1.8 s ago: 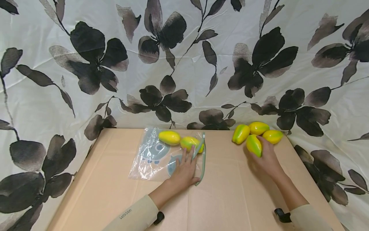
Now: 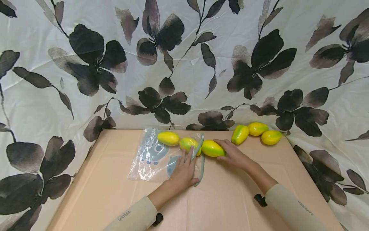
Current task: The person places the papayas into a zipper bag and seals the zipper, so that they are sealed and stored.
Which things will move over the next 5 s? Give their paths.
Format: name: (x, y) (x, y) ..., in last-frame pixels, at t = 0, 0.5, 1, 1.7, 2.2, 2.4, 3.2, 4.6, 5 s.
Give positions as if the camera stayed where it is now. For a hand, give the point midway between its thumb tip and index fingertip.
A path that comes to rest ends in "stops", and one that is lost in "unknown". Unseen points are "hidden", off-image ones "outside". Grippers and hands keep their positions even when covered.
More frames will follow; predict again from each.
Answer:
yellow-green papaya: (213, 149) (208, 155) (206, 154) (203, 155) (197, 152) (196, 151) (192, 152) stops
right hand: (215, 150) (212, 155) (209, 153) (206, 155) (202, 151) (202, 150) (202, 148) (241, 137) (263, 135)

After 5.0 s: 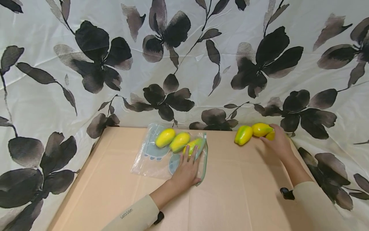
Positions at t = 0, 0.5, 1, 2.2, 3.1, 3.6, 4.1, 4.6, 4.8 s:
yellow-green papaya: (271, 135) (272, 138) (271, 138) (267, 145) (233, 151) (216, 157) (209, 162) (206, 162) (205, 162)
right hand: (266, 132) (271, 136) (272, 137) (266, 142) (232, 151) (218, 158) (208, 163) stops

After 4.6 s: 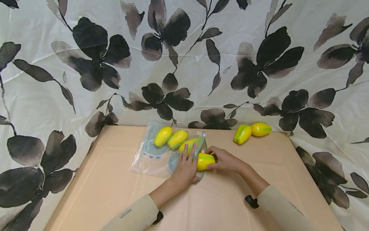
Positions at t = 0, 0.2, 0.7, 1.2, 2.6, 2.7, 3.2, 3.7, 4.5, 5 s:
yellow-green papaya: (205, 162) (203, 162) (200, 159) (198, 160) (196, 162) stops
yellow-green papaya: (243, 134) (243, 134) (243, 134) (243, 134) (243, 134) (243, 134) (241, 134) (239, 133) (234, 137) (232, 143)
right hand: (204, 162) (206, 160) (203, 159) (202, 160) (237, 135) (242, 133) (243, 128) (238, 131) (234, 136) (233, 143)

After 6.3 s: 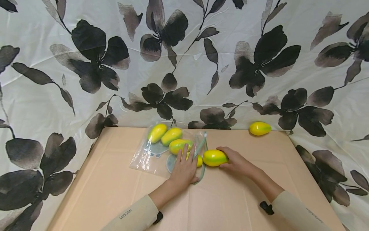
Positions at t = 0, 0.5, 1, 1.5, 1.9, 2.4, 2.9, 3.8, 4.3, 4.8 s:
yellow-green papaya: (215, 158) (210, 160) (206, 162) (203, 162) (201, 160) (199, 157) (195, 155) (183, 148) stops
right hand: (218, 158) (214, 159) (209, 162) (206, 162) (206, 161) (204, 158) (201, 159) (198, 152) (206, 150) (232, 138)

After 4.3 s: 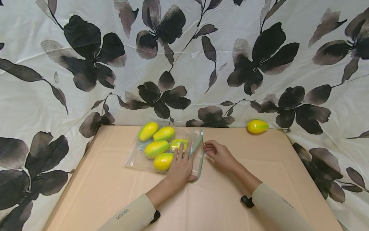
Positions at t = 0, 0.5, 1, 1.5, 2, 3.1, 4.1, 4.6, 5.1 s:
yellow-green papaya: (258, 126) (258, 126) (254, 127) (254, 126) (255, 128) (251, 135) (216, 147) (206, 148) (202, 148)
right hand: (204, 149) (230, 137) (252, 126) (256, 126) (260, 128) (255, 136) (218, 148) (209, 148) (203, 149)

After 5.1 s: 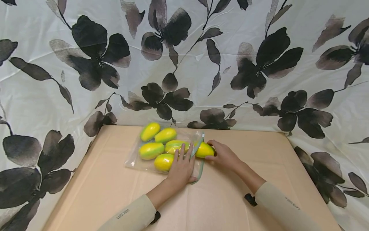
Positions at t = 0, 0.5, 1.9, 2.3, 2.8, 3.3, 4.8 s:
yellow-green papaya: (204, 150) (197, 147) (192, 146) stops
left hand: (195, 167) (195, 167) (195, 166) (195, 167) (195, 168) (201, 163) (197, 131)
right hand: (205, 151) (204, 150) (199, 151) (204, 142) (202, 137) (203, 136) (199, 134)

